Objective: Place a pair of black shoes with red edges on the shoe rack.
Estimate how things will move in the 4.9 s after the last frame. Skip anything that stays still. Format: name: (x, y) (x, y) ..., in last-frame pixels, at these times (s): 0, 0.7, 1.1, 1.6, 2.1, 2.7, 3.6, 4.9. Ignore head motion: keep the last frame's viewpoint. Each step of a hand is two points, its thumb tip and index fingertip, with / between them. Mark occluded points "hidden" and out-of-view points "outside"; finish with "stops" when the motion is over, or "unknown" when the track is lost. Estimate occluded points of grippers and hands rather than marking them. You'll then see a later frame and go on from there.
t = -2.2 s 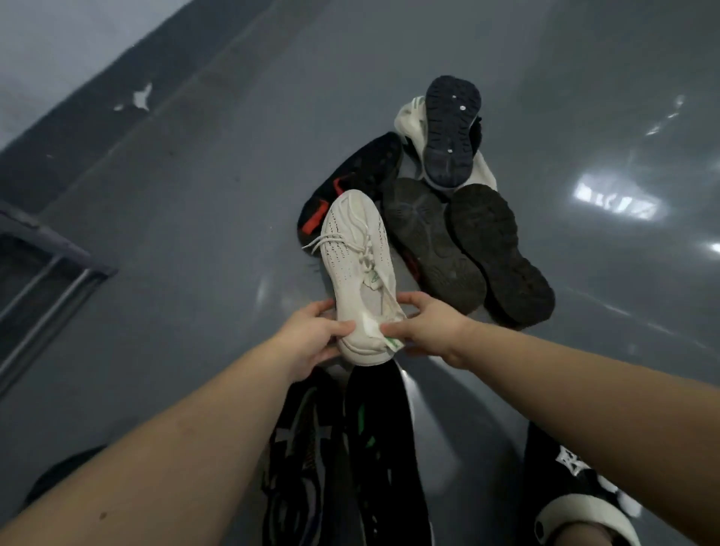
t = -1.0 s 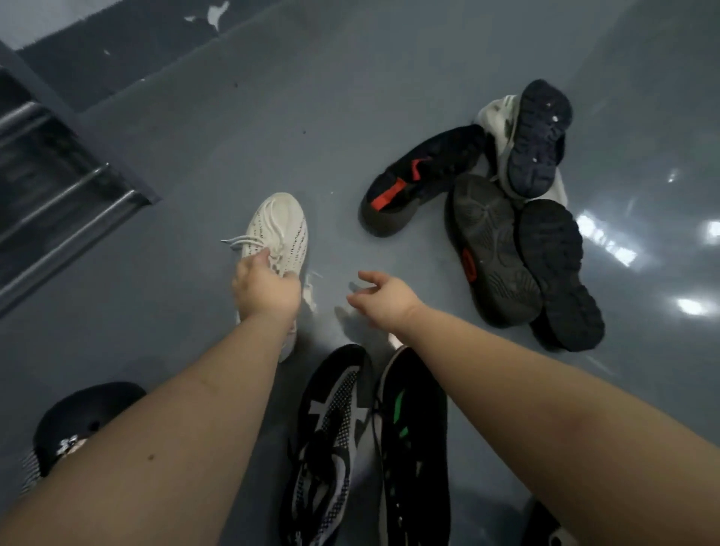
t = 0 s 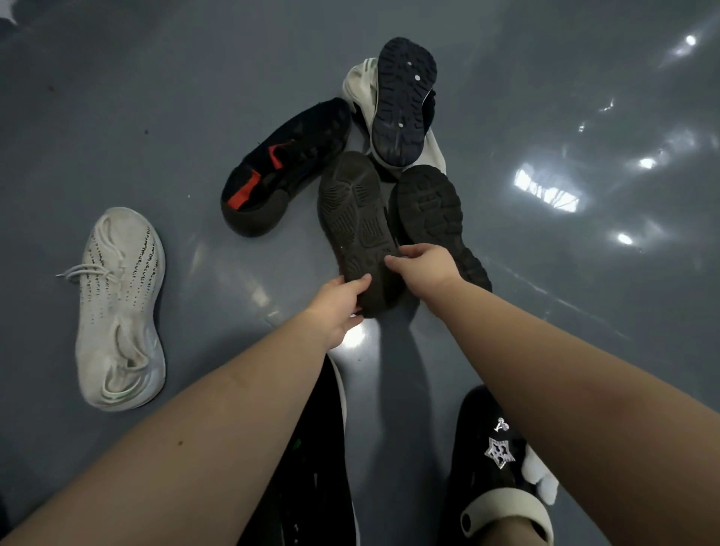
black shoe with red trim: (360, 231) (317, 224) (314, 232) (320, 240) (272, 311) (191, 398) (256, 386) (333, 226)
left hand: (370, 277)/(366, 278) (307, 241)/(316, 260) (275, 250)/(288, 261) (289, 285)/(287, 271) (234, 387)/(243, 365) outside/(152, 484) (203, 512)/(210, 454) (243, 218)/(215, 212)
right hand: (387, 257)/(403, 247) (334, 240)/(350, 241) (325, 260)/(317, 262) (326, 274)/(320, 269) (282, 351)/(270, 332) (200, 482)/(186, 451) (272, 467)/(256, 433) (345, 264)/(347, 246)

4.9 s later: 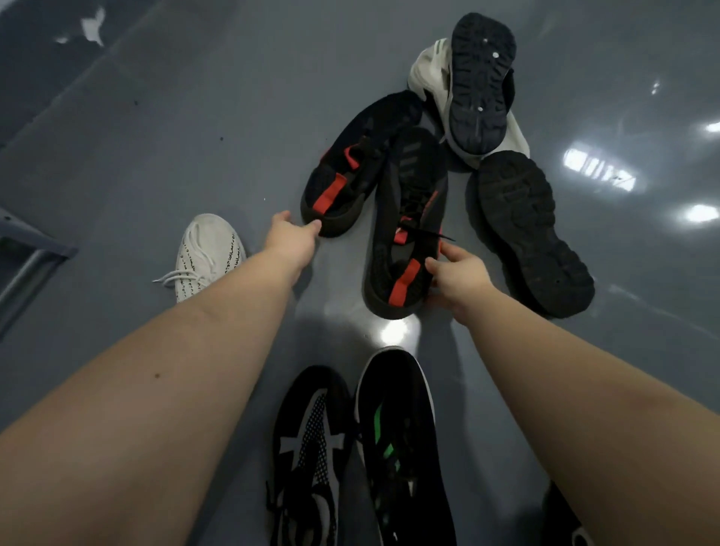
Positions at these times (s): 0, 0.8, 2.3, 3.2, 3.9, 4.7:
black shoe with red trim: (406, 222) (431, 269) hidden hidden hidden hidden
black shoe with red trim: (356, 161) (347, 239) hidden hidden hidden hidden
left hand: (320, 219)/(289, 213) (336, 287)/(330, 280) unknown
right hand: (426, 263)/(425, 243) (461, 298)/(452, 274) unknown

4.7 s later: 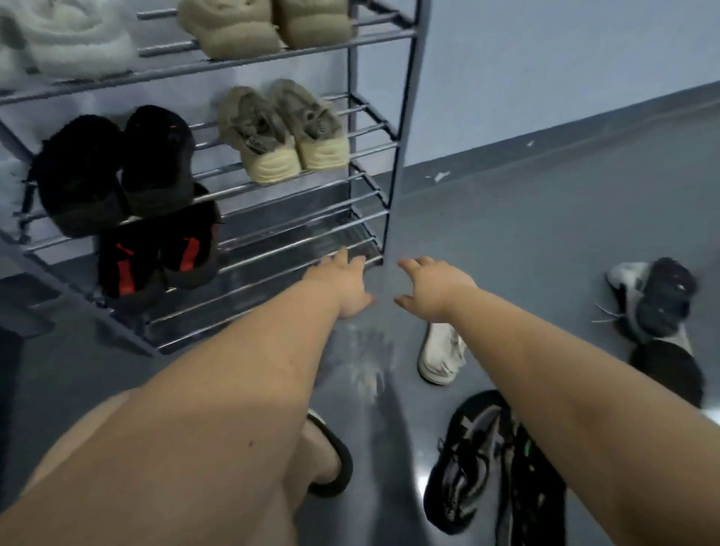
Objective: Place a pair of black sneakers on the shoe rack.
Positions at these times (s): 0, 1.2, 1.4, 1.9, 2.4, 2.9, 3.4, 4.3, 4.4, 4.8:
black sneaker with grey pattern: (672, 369) (685, 390) (679, 395) (632, 377) (550, 388) (546, 493) (541, 488) (552, 490) (555, 490) (530, 404)
black sneaker with grey pattern: (466, 462) (466, 462) (466, 462) (466, 462) (466, 462) (474, 443) (464, 451) (465, 460) (462, 453) (443, 392)
left hand: (378, 294)/(360, 251) (648, 427)/(629, 402) (662, 433)/(630, 410) (636, 396)/(616, 400) (537, 407)/(532, 406) (494, 499)/(486, 485) (456, 476)/(425, 453) (453, 478)/(460, 485) (450, 473)/(458, 483) (434, 416)/(430, 419)
right hand: (393, 296)/(399, 258) (680, 432)/(719, 426) (688, 431)/(715, 435) (657, 398)/(663, 404) (554, 404)/(542, 402) (540, 530)/(532, 510) (542, 529)/(536, 504) (558, 529)/(549, 507) (563, 525)/(552, 501) (538, 435)/(526, 416)

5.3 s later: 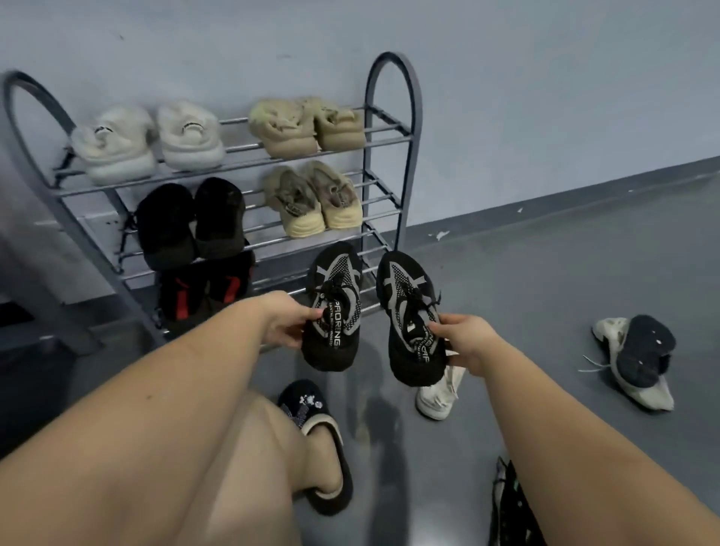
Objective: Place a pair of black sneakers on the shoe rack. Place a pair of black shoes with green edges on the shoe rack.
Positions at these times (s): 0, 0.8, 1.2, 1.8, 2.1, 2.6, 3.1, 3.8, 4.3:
white knit sneaker: (641, 388) (641, 388) (641, 388) (641, 388) (641, 388) (641, 388) (641, 388) (633, 390) (580, 423)
black sneaker with grey pattern: (411, 317) (355, 269) (347, 260) (343, 255) stops
black sneaker with grey pattern: (333, 306) (313, 270) (311, 265) stops
black shoe with green trim: (645, 350) (645, 350) (645, 350) (645, 350) (645, 350) (645, 350) (645, 350) (642, 354) (579, 383)
left hand: (322, 314)/(323, 322) (307, 272)/(307, 279) (305, 261)/(305, 268) (290, 264)/(282, 268) (383, 279)/(370, 255) (592, 349)/(574, 327) (617, 367)/(596, 359) (620, 363)/(610, 365) (547, 391)/(542, 393)
right hand: (428, 328)/(422, 321) (364, 264)/(366, 261) (353, 242)/(352, 242) (356, 258)/(363, 250) (419, 280)/(431, 262) (633, 370)/(655, 353) (650, 393)/(673, 393) (636, 402)/(634, 399) (577, 439)/(582, 437)

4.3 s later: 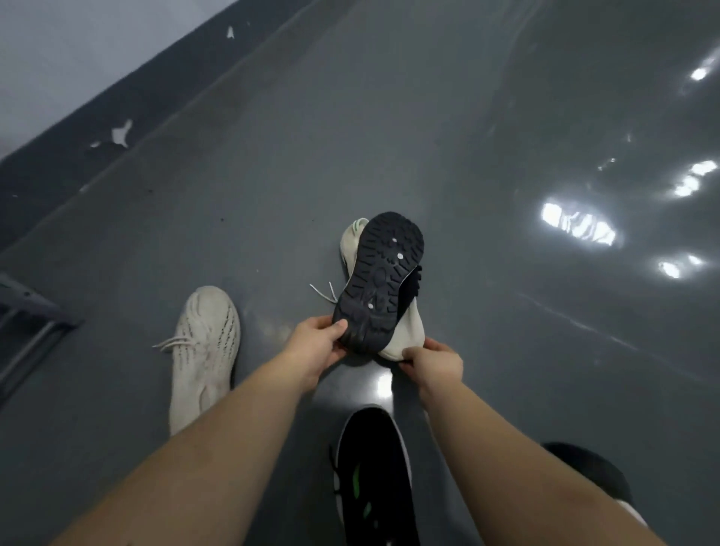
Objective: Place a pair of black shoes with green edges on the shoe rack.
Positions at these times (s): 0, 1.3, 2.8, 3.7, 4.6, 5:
white knit sneaker: (403, 326) (354, 385) stops
black shoe with green trim: (375, 478) (375, 478) (375, 478) (383, 520) outside outside
black shoe with green trim: (379, 283) outside outside outside outside outside
left hand: (344, 325)/(344, 323) outside outside outside outside outside
right hand: (405, 357)/(411, 341) outside outside/(361, 533) outside outside outside

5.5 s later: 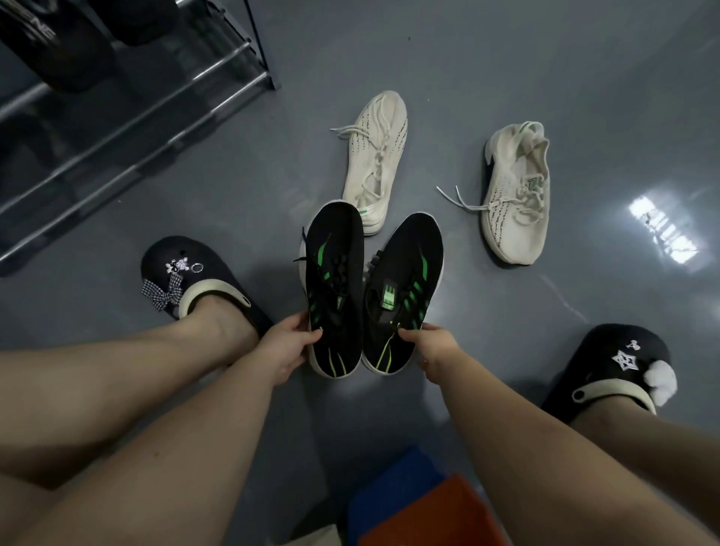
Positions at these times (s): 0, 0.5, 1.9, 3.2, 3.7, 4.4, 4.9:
black shoe with green trim: (334, 288) (334, 290) outside (2, 229) outside outside outside
black shoe with green trim: (402, 293) (404, 300) (72, 27) (59, 177) (39, 197) (17, 167) (17, 167)
left hand: (320, 336)/(317, 312) (315, 338)/(317, 311) outside (19, 262)/(29, 242) outside (3, 203)/outside (264, 138)/(268, 108)
right hand: (401, 336)/(403, 330) (416, 349)/(413, 331) (236, 95)/(206, 92) (136, 184)/(126, 177) (69, 173)/(75, 174) (73, 181)/(90, 144) (315, 165)/(327, 123)

